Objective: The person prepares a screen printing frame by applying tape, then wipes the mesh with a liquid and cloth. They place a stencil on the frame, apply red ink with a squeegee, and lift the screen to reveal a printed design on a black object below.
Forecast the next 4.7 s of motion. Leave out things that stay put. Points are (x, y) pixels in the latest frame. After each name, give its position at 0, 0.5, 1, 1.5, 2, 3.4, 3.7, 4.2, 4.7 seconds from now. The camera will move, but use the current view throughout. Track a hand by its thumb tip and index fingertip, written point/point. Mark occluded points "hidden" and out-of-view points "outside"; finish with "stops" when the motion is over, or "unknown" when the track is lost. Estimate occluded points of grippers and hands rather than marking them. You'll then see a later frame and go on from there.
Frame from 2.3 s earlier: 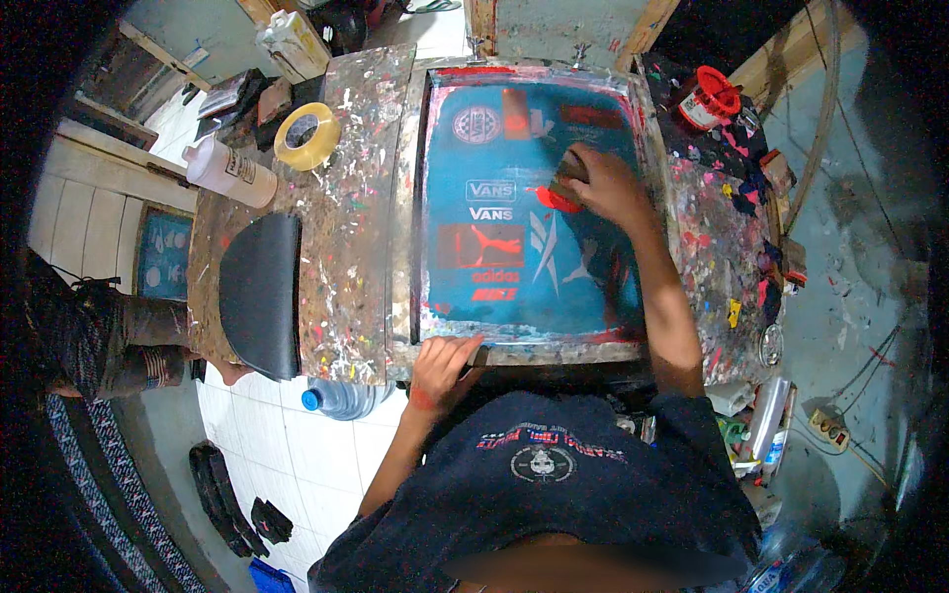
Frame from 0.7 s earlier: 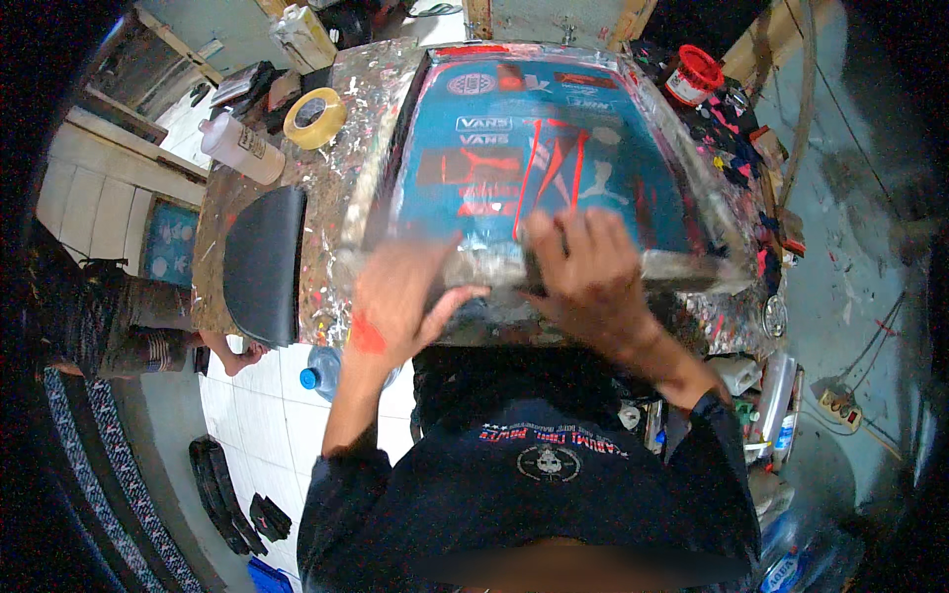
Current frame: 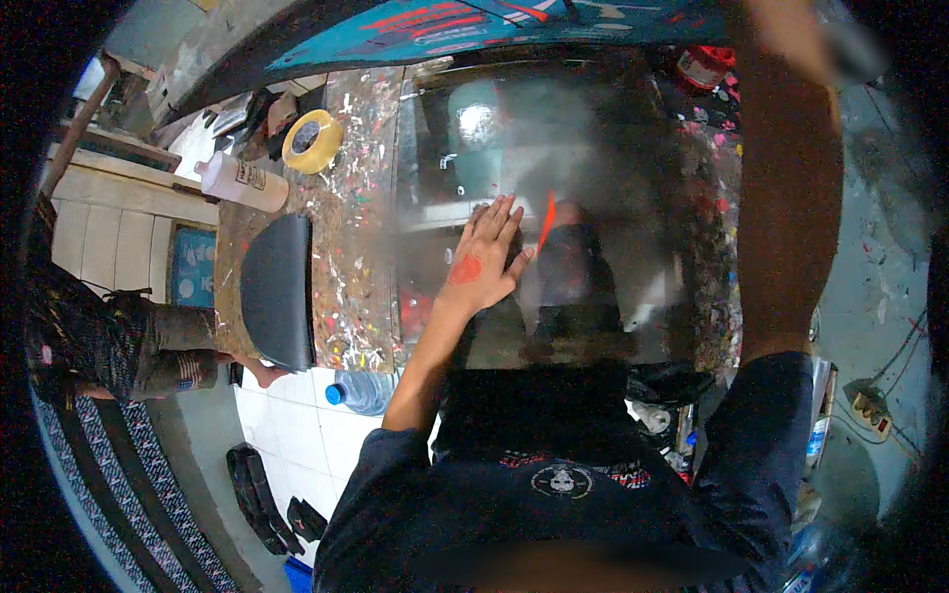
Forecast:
blue mesh screen printing frame: (460, 24) (445, 2) (508, 25) (508, 19) (521, 11) (484, 25) stops
black fabric panel with white logos: (277, 291) (267, 310) (373, 238) (556, 231) (549, 222) hidden (532, 237) stops
clear plastic film with red print: (586, 237) (494, 225) (494, 225) (494, 225) (642, 190) (575, 183) stops
left hand: (527, 250)/(517, 206) (329, 258)/(293, 250) (352, 286)/(342, 270) (528, 216)/(498, 193) (640, 247)/(613, 216) unknown
right hand: outside (519, 18)/outside (517, 11)/outside (540, 15)/outside (570, 19)/outside (535, 12)/outside (532, 14)/outside stops

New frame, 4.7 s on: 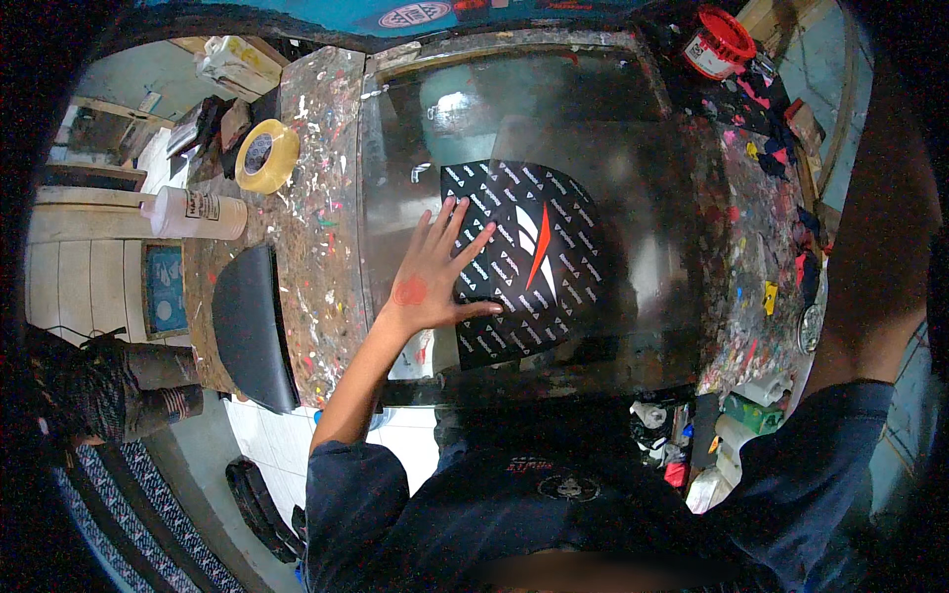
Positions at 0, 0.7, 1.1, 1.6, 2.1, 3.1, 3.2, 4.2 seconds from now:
blue mesh screen printing frame: (460, 13) (455, 17) (457, 15) (450, 16) outside (520, 220) (522, 220) (524, 207)
small squeegee with red ink: hidden hidden hidden hidden hidden (529, 305) (531, 274) (542, 295)
clear plastic film with red print: (593, 242) (593, 242) (593, 242) (593, 242) (597, 250) (725, 288) stops
right hand: outside outside outside outside (506, 8)/outside (528, 308)/(535, 282) (529, 279)/(537, 251) (544, 289)/(539, 268)

